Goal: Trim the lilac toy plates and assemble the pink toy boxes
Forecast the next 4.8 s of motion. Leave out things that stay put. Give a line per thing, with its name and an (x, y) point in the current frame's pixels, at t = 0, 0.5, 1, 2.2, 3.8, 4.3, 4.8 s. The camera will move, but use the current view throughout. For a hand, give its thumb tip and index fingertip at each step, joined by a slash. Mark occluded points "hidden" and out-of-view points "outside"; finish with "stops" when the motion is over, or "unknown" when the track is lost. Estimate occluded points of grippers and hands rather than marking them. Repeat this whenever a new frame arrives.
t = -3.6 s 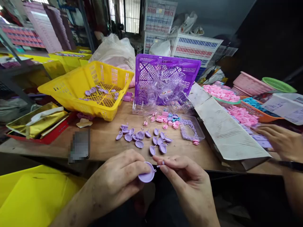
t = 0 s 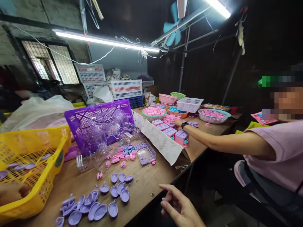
tiny lilac plastic peg: (164, 200) (159, 209) hidden outside hidden hidden hidden
right hand: (161, 201)/(157, 196) (159, 211)/(158, 210) (133, 202)/(135, 195) outside (137, 151)/(139, 148) (137, 154)/(139, 152) (137, 150)/(141, 152)

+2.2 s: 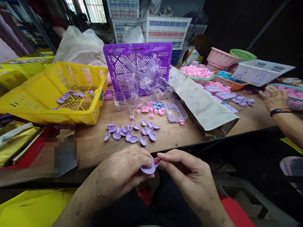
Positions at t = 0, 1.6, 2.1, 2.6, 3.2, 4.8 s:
lilac oval toy plate: hidden hidden hidden hidden (83, 87) (134, 144)
right hand: (158, 162)/(157, 157) (168, 108)/(170, 107) (167, 111)/(168, 110) (168, 107)/(172, 111) (165, 103)/(166, 106) (139, 138)/(138, 145)

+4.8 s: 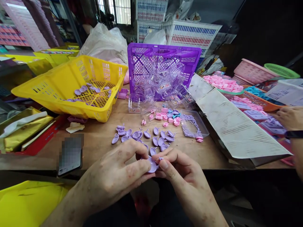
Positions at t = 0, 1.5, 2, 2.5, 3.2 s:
tiny lilac plastic peg: hidden hidden hidden (191, 116) (171, 181)
left hand: (147, 171)/(150, 168) (95, 95)/(92, 94) (98, 105)/(94, 105) unknown
right hand: (159, 160)/(156, 168) (184, 123)/(185, 124) (188, 118)/(189, 116) (195, 115)/(187, 114) (172, 187)/(171, 179)

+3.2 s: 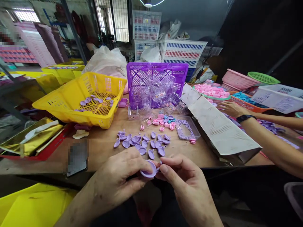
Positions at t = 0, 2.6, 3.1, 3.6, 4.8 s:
lilac oval toy plate: hidden (89, 96) (136, 120) hidden (145, 135)
left hand: (146, 173)/(152, 176) (92, 96)/(91, 94) (137, 126)/(136, 119) (148, 127)/(149, 127) (148, 137)/(147, 137)

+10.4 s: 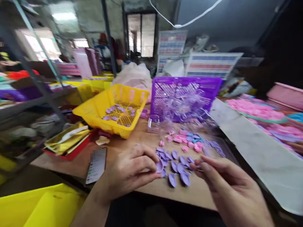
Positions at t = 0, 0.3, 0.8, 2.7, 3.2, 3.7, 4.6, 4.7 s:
lilac oval toy plate: (159, 166) (178, 191) (177, 192) hidden hidden hidden hidden hidden
lilac oval toy plate: hidden hidden hidden hidden hidden (164, 168) (177, 192) (179, 195)
tiny lilac plastic peg: (199, 168) (185, 175) (184, 182) hidden hidden hidden hidden hidden
left hand: (158, 178)/(154, 174) (175, 202)/(181, 203) (181, 208)/(181, 202) unknown
right hand: (199, 161)/(201, 160) (186, 174)/(186, 171) (186, 181)/(188, 180) unknown

